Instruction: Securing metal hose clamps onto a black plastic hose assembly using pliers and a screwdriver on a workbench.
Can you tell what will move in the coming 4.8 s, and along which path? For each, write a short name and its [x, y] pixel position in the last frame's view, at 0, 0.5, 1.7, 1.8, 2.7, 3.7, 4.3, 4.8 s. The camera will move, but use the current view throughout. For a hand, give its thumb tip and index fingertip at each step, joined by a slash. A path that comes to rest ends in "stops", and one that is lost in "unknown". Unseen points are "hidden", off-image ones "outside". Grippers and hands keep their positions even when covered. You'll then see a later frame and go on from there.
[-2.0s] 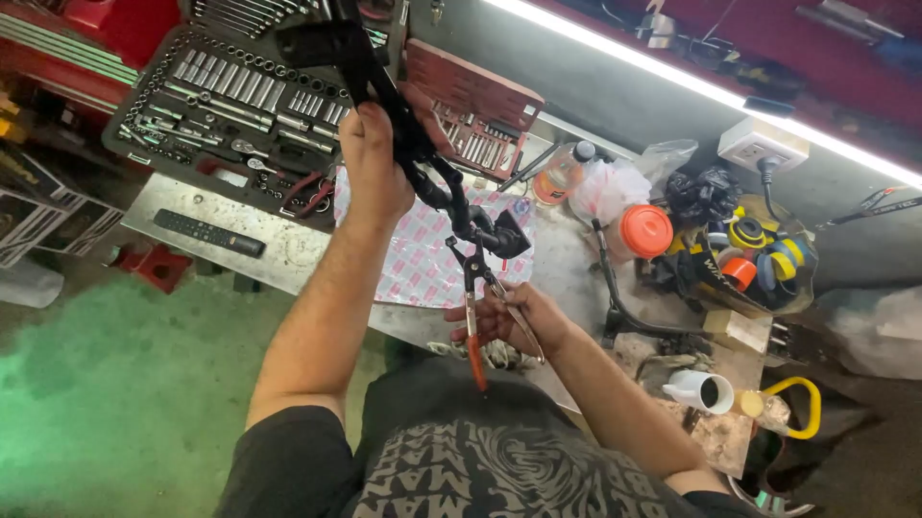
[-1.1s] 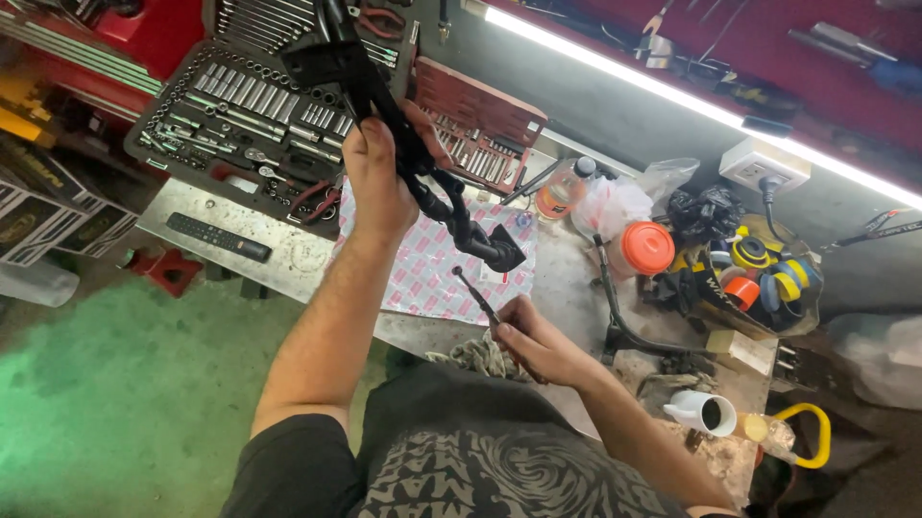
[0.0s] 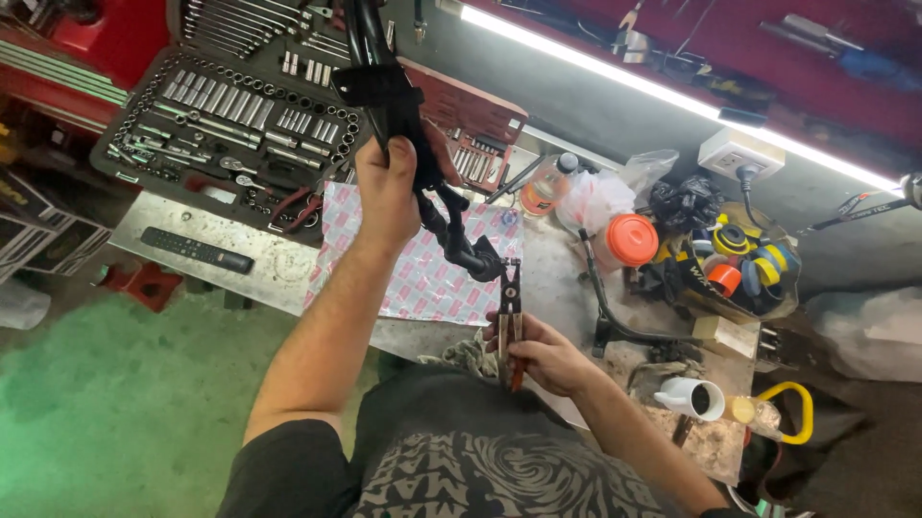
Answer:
black hose and pipe assembly: [405, 132] [407, 138] [416, 138] [415, 138] [395, 150] [387, 155] [397, 155] [372, 156]
red-handled hose clamp pliers: [510, 319] [524, 318] [481, 307] [481, 307] [481, 324] [484, 317] [481, 316] [474, 313]
left hand: [398, 133]/[446, 146] [405, 136]/[451, 147] [402, 150]/[467, 151] [395, 146]/[463, 150] [367, 162]/[443, 163] [340, 177]/[431, 172] [399, 220]/[459, 216] [396, 209]/[439, 182]
right hand: [509, 349]/[492, 316] [513, 338]/[505, 325] [462, 333]/[461, 326] [467, 332]/[463, 326] [492, 355]/[453, 347] [490, 311]/[489, 361] [484, 308]/[475, 358] [473, 306]/[465, 357]

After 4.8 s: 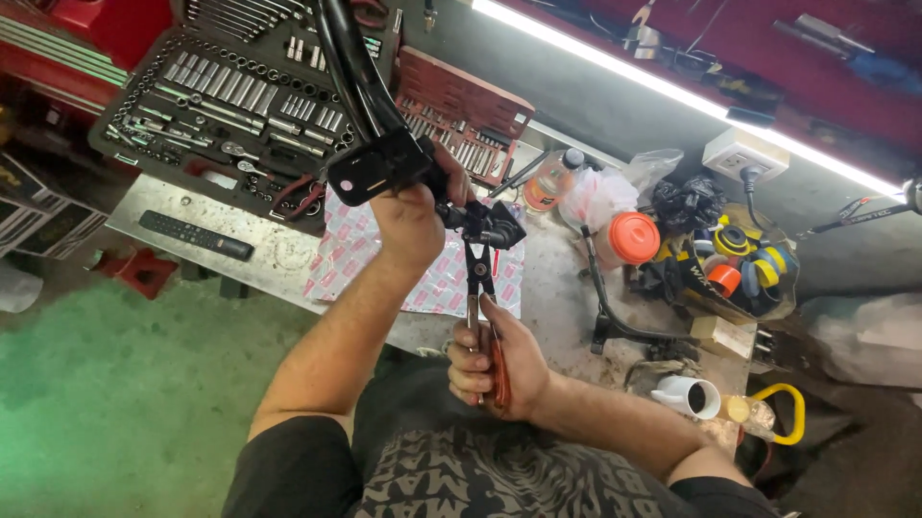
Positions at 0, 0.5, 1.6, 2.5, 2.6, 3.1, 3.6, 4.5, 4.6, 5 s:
black hose and pipe assembly: [389, 137] [398, 142] [392, 139] [497, 170] [497, 169] [461, 172] [441, 215] [404, 165] [406, 170] [414, 194]
red-handled hose clamp pliers: [481, 302] [489, 314] [487, 304] [495, 331] [508, 331] [531, 323] [517, 317] [471, 286] stops
left hand: [412, 191]/[454, 167] [360, 174]/[445, 176] [363, 169]/[443, 161] [537, 192]/[514, 205] [529, 196]/[509, 207] [457, 249]/[451, 221] [438, 306]/[422, 301] [398, 228]/[394, 220] [400, 224]/[399, 219] [403, 217]/[409, 223]
right hand: [481, 295]/[472, 346] [502, 302]/[498, 359] [506, 305]/[456, 327] [502, 353]/[494, 339] [498, 352]/[485, 328] [538, 335]/[507, 316] [523, 306]/[499, 303] [481, 295]/[472, 306] [484, 300]/[469, 309] [486, 293]/[485, 307]

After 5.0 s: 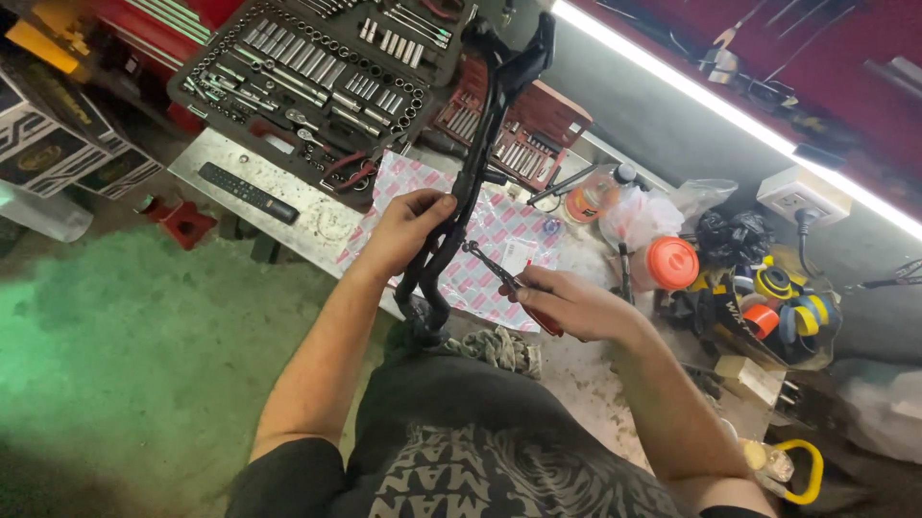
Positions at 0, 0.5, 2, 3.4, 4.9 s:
black hose and pipe assembly: [470, 180] [464, 205] [453, 215] [465, 206] [519, 207]
red-handled hose clamp pliers: [510, 282] [509, 289] [504, 263] [516, 285] [532, 307]
left hand: [456, 200]/[459, 207] [465, 196]/[465, 214] [452, 252]/[460, 256] [474, 287]/[468, 278] [489, 289]/[482, 286]
right hand: [522, 289]/[518, 303] [522, 284]/[521, 297] [484, 295]/[497, 279] [521, 285]/[503, 293] [533, 321]/[548, 324]

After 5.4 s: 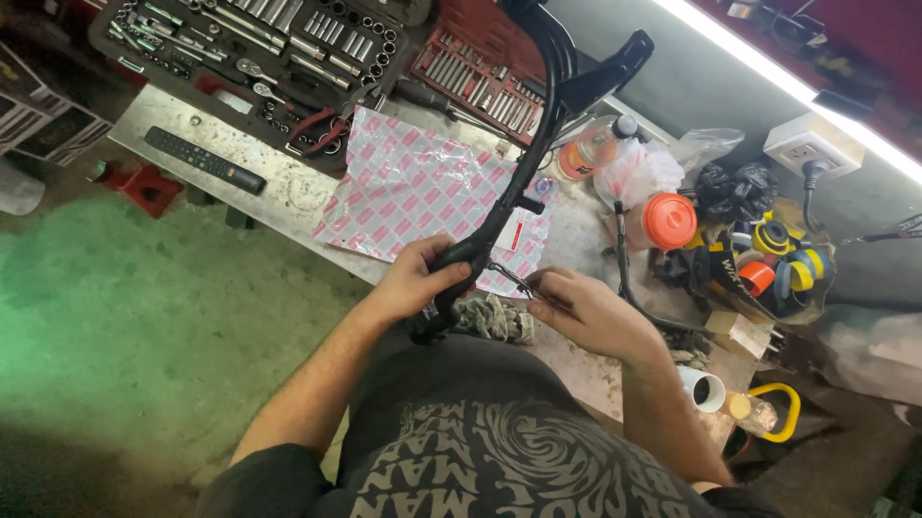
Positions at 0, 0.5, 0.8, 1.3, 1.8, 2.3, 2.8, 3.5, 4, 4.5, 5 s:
black hose and pipe assembly: [519, 187] [506, 179] [521, 185] [521, 187] [517, 189] [524, 193] [523, 185] [478, 176] [466, 170] [481, 172] [474, 168]
red-handled hose clamp pliers: [521, 288] [515, 293] [516, 293] [520, 294] [520, 296] [517, 295] [507, 297] [510, 290] [498, 294] stops
left hand: [475, 271]/[467, 271] [473, 265]/[466, 263] [472, 269]/[465, 269] [472, 273]/[465, 271] [468, 270]/[463, 270] [469, 271]/[461, 269] [462, 271]/[457, 265] [457, 236]/[445, 244] [431, 232]/[444, 249] [427, 236]/[443, 249] [422, 220]/[452, 252]
right hand: [525, 306]/[550, 307] [517, 310]/[537, 315] [516, 309]/[539, 317] [523, 310]/[547, 316] [524, 312]/[545, 318] [522, 316]/[545, 318] [512, 306]/[507, 307] [507, 299]/[525, 309] [505, 306]/[510, 315] [506, 310]/[507, 318] [502, 315]/[512, 311]

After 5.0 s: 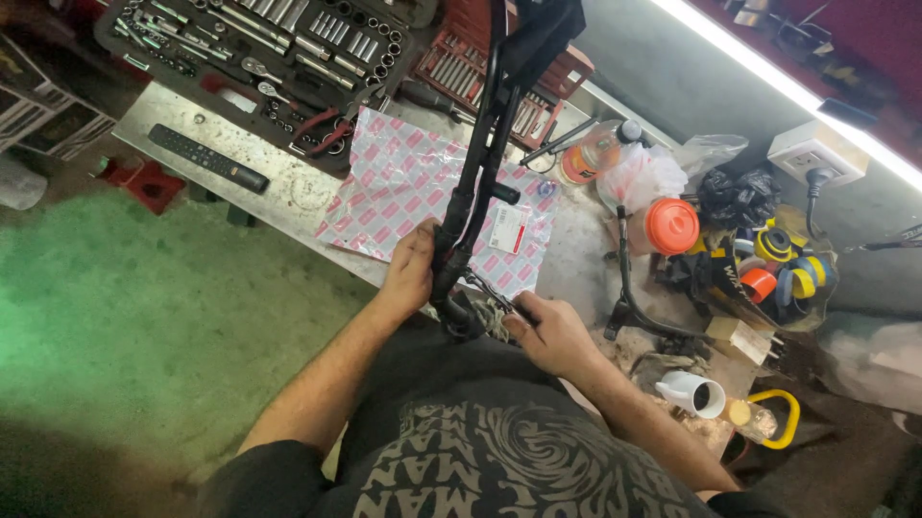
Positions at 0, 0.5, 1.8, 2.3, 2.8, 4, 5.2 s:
black hose and pipe assembly: [480, 170] [460, 161] [488, 149] [504, 147] [527, 146] [496, 147] [472, 154]
red-handled hose clamp pliers: [504, 302] [504, 278] [521, 264] [522, 264] [520, 268] [512, 264] [512, 245]
left hand: [427, 221]/[456, 254] [416, 174]/[460, 211] [431, 169]/[461, 196] [441, 184]/[449, 193] [464, 199]/[445, 190] [457, 257]/[460, 197] [425, 250]/[460, 274]
right hand: [505, 317]/[514, 313] [502, 296]/[518, 278] [517, 279]/[524, 277] [521, 280]/[526, 282] [519, 282]/[520, 293] [508, 283]/[522, 285] [510, 270]/[531, 251]

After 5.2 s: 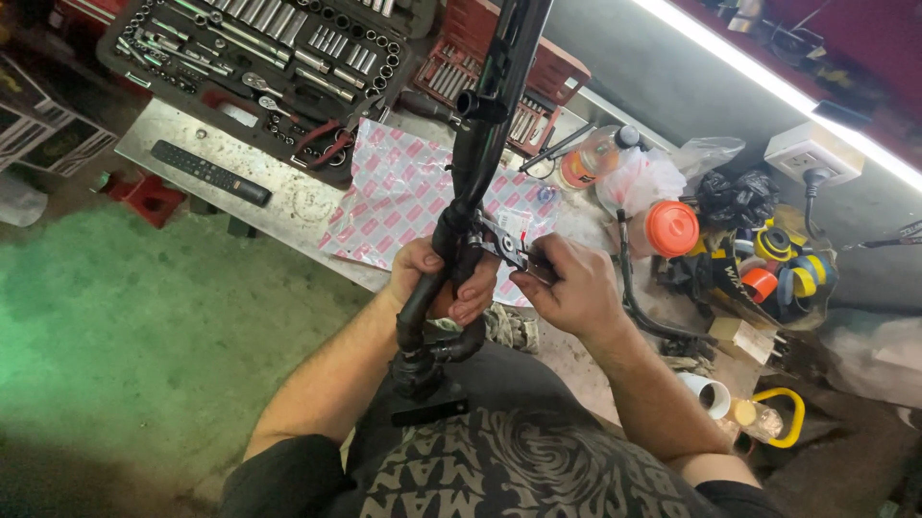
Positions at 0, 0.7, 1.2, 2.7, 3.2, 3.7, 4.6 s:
black hose and pipe assembly: [475, 165] [489, 169] [498, 163] [488, 173] [490, 177] [491, 177] [498, 181]
red-handled hose clamp pliers: [516, 253] [527, 259] [528, 260] [520, 268] [524, 266] [518, 274] [518, 267]
left hand: [431, 261]/[466, 284] [464, 269]/[479, 217] [476, 257]/[461, 203] [455, 274]/[485, 210] [454, 276]/[498, 237] [453, 277]/[486, 219] [444, 275]/[500, 252]
right hand: [514, 278]/[535, 258] [519, 278]/[532, 265] [522, 277]/[527, 271] [518, 285]/[524, 277] [516, 282]/[529, 274] [511, 295]/[522, 286] [510, 286]/[520, 275]

